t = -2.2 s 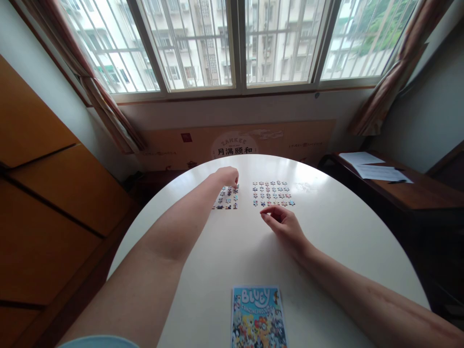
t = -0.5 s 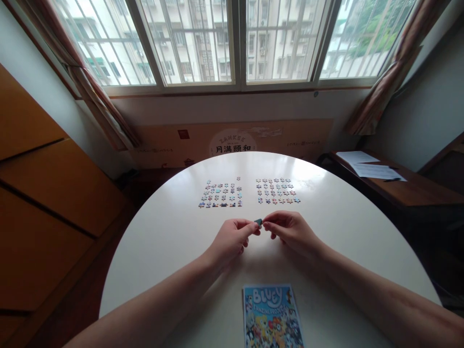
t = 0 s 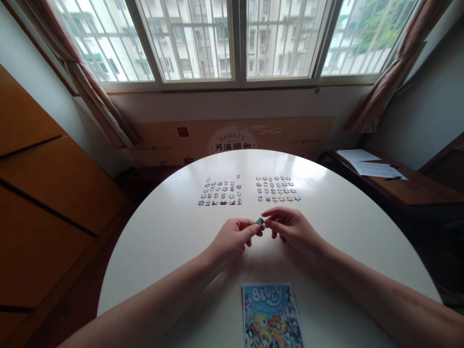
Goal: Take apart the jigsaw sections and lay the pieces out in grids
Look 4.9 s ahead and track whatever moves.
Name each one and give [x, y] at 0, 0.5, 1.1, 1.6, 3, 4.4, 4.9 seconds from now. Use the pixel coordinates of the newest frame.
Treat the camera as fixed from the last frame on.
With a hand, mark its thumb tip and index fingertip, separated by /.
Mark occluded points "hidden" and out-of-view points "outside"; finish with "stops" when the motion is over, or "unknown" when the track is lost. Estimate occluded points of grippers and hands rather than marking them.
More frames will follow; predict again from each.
blue jigsaw piece: [260, 221] [261, 221] [268, 228] [271, 229] [272, 227] [271, 227] [274, 224]
left hand: [263, 226]/[265, 237] [262, 227]/[263, 235] [256, 234]/[263, 231] [238, 214]/[242, 213] [217, 193]/[214, 184] [238, 227]/[242, 226] [236, 224]/[239, 223]
right hand: [265, 223]/[261, 219] [266, 225]/[263, 221] [274, 228]/[270, 228] [277, 225]/[273, 223] [276, 217]/[273, 220] [276, 230]/[269, 228] [278, 225]/[273, 227]

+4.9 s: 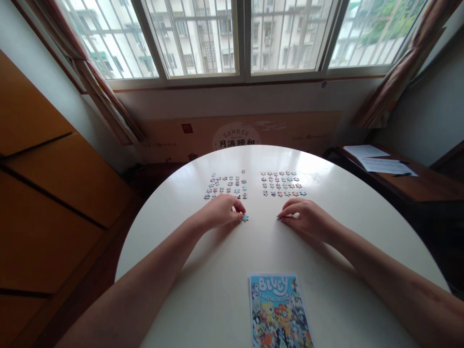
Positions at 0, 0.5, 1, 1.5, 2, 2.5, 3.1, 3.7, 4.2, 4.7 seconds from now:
left hand: [241, 217]/[244, 216] [244, 219]/[248, 217] [244, 218]/[248, 217] [245, 219]/[248, 217] [242, 210]/[244, 211] [182, 171]/[186, 176] [187, 184]/[187, 179] [193, 187]/[192, 181] [197, 188]/[198, 182] [192, 187]/[194, 183]
right hand: [283, 218]/[278, 221] [286, 216]/[281, 215] [286, 215]/[281, 214] [285, 215]/[281, 214] [285, 215]/[280, 212] [290, 201]/[284, 199] [298, 202]/[291, 197] [299, 202]/[293, 196] [301, 202]/[295, 198] [307, 205]/[297, 199]

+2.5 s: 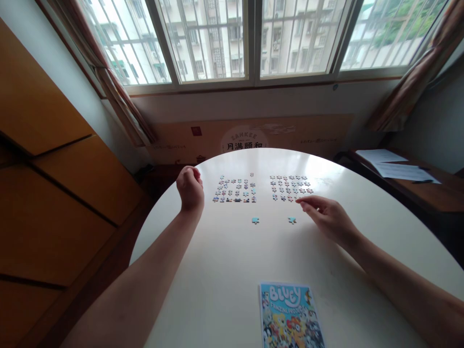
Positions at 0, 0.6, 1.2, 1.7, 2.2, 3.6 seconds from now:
left hand: [194, 172]/[198, 177] [198, 185]/[198, 180] [203, 188]/[202, 182] [207, 189]/[208, 183] [203, 188]/[205, 184] [204, 187]/[206, 184]
right hand: [302, 205]/[296, 203] [311, 207]/[304, 201] [313, 207]/[306, 201] [314, 207]/[308, 202] [321, 210]/[310, 204] [321, 210]/[312, 207]

